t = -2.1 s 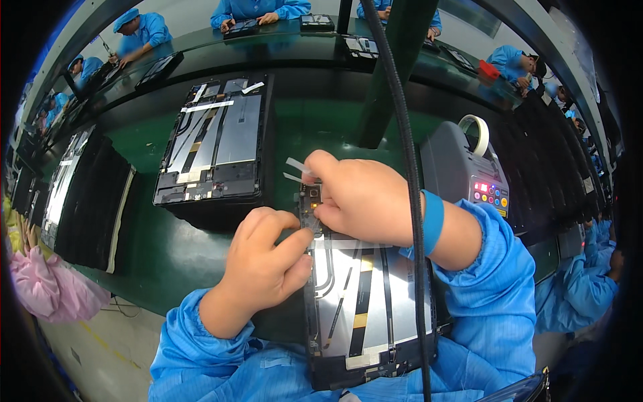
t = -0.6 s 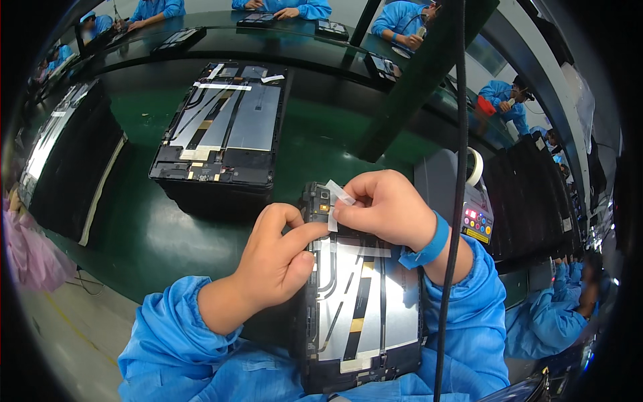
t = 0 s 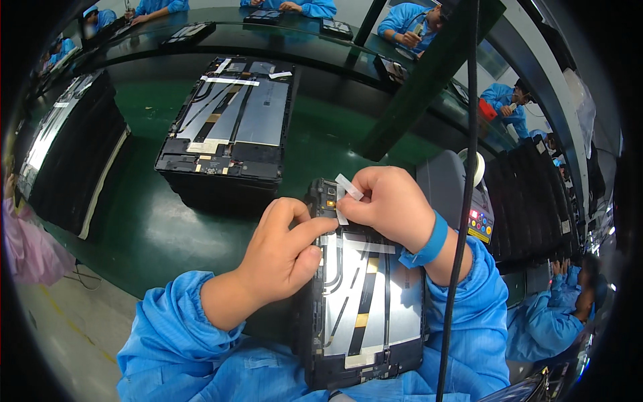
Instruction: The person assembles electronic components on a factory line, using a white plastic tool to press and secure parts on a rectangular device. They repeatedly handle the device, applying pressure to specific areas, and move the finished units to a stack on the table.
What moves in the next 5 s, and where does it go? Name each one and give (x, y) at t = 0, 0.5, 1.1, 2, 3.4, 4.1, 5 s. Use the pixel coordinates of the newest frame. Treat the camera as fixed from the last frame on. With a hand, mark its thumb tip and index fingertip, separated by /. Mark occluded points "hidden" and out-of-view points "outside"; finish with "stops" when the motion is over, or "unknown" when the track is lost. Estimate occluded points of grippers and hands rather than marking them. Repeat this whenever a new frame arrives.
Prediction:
black tablet chassis with silver panel: (368, 289) (368, 289) (368, 289) (357, 286) (356, 287) (364, 293) (235, 94)
white tape strip: (342, 214) (345, 200) (372, 224) hidden hidden (360, 228) (232, 48)
white tape strip: (349, 187) (369, 240) (399, 333) (392, 168) (389, 209) (412, 232) (288, 59)
left hand: (317, 252)/(328, 224) (319, 254)/(329, 222) (383, 347)/(389, 338) (380, 260)/(395, 227) (397, 226)/(384, 217) (331, 392)/(306, 292) (171, 167)/(162, 100)
right hand: (345, 205)/(354, 200) (357, 264)/(341, 216) (401, 337)/(411, 316) (387, 215)/(393, 183) (401, 225)/(406, 218) (397, 330)/(412, 273) (375, 214)/(368, 155)

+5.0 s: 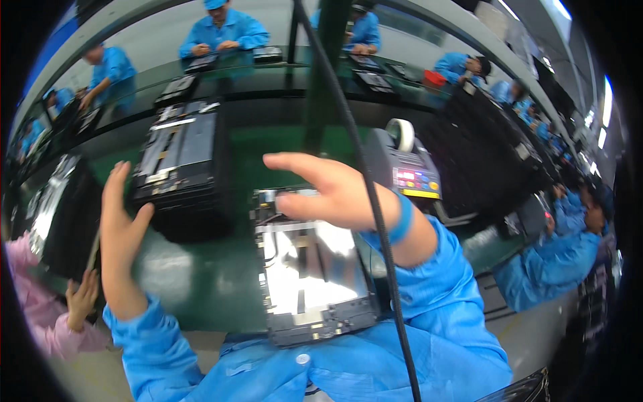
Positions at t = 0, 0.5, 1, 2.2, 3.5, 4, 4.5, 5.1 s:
white tape strip: (409, 208) (408, 206) (322, 300) (246, 200) (270, 221) (277, 216) (286, 215) (278, 209)
white tape strip: (414, 208) (413, 206) (325, 300) (247, 187) (258, 172) (274, 190) (283, 189) (274, 186)
left hand: (148, 210)/(130, 163) (283, 309)/(295, 291) (319, 308)/(312, 296) (263, 241)/(262, 227) (264, 240)/(267, 222) (265, 240)/(271, 220) stops
right hand: (286, 200)/(278, 158) (409, 208)/(402, 217) (333, 301)/(324, 296) (270, 206)/(260, 195) (272, 210)/(269, 196) (276, 202)/(284, 207) (288, 203)/(285, 209) (280, 201)/(290, 204)

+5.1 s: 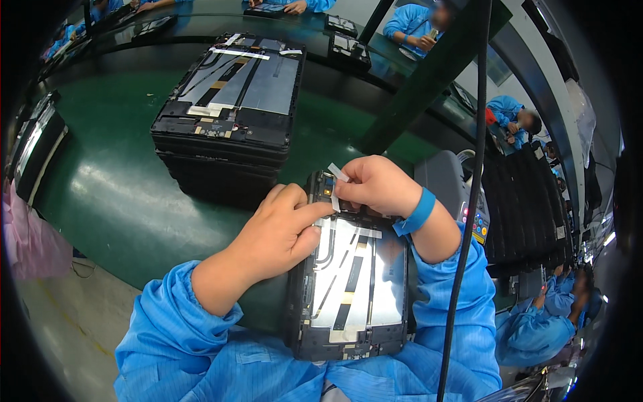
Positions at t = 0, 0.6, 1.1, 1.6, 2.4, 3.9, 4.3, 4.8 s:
black tablet chassis with silver panel: (354, 269) (354, 269) (354, 269) (354, 269) (354, 269) (351, 283) (352, 284) (347, 287)
white tape strip: (339, 173) (342, 177) (377, 232) (415, 299) (412, 298) hidden (390, 175) (374, 226)
left hand: (309, 232)/(326, 209) (309, 229)/(325, 206) (335, 286)/(344, 253) (386, 306)/(396, 289) (313, 204)/(315, 202) (362, 241)/(374, 226) (356, 240)/(375, 222) (369, 227)/(367, 220)
right hand: (338, 191)/(345, 197) (352, 204)/(338, 186) (342, 292)/(338, 263) (408, 308)/(413, 304) (400, 305)/(406, 303) (397, 270)/(408, 236) (380, 216)/(388, 191) (386, 223)/(391, 223)

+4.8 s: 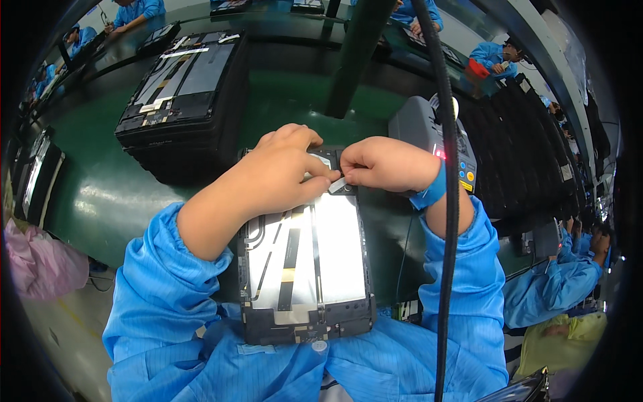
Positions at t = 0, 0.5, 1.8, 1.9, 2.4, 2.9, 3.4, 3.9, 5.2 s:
black tablet chassis with silver panel: (305, 249) (308, 248) (161, 52) (161, 66) (183, 61) (171, 67) stops
white tape strip: hidden hidden (155, 10) (159, 29) (173, 29) (172, 26) hidden hidden hidden
white tape strip: (338, 185) (343, 175) (229, 3) (220, 24) (234, 25) (226, 28) stops
white tape strip: hidden hidden hidden hidden (436, 204) (436, 196) (437, 191) (295, 291) (239, 178)
white tape strip: hidden hidden hidden hidden (442, 205) (442, 198) (442, 193) (299, 288) (238, 161)
left hand: (324, 184)/(325, 178) (332, 184)/(328, 174) (121, 125)/(126, 50) (131, 123)/(132, 62) (129, 84)/(138, 83) (198, 260)/(181, 205) (233, 288)/(223, 243) (286, 307)/(286, 283) (248, 229)/(248, 210)
right hand: (348, 179)/(355, 179) (350, 170)/(368, 165) (199, 62)/(211, 46) (195, 71)/(220, 54) (208, 65)/(230, 65) (459, 196)/(453, 190) (440, 187)/(428, 192) (312, 290)/(314, 291) (260, 190)/(257, 173)

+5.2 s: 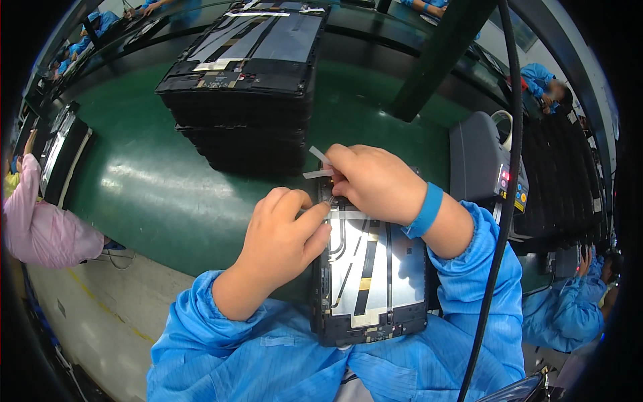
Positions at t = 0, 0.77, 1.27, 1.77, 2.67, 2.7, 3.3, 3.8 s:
black tablet chassis with silver panel: (372, 261) (372, 261) (372, 261) (372, 261) (372, 261) (372, 261) (372, 261) (358, 267)
white tape strip: (318, 174) (350, 192) (337, 200) (342, 192) (335, 181) (335, 181) (335, 181) (332, 187)
white tape strip: (320, 156) (332, 161) (341, 165) (345, 160) hidden hidden hidden (434, 231)
left hand: (322, 230)/(325, 209) (320, 224)/(330, 198) (322, 225)/(330, 201) (320, 226)/(331, 202) (336, 260)/(337, 227) (342, 272)/(342, 240) (388, 288)/(391, 249) (335, 232)/(320, 181)
right hand: (337, 189)/(336, 171) (357, 184)/(356, 176) (340, 187)/(344, 180) (345, 174)/(354, 177) (365, 247)/(356, 235) (364, 259)/(361, 249) (439, 253)/(438, 252) (410, 260)/(423, 227)

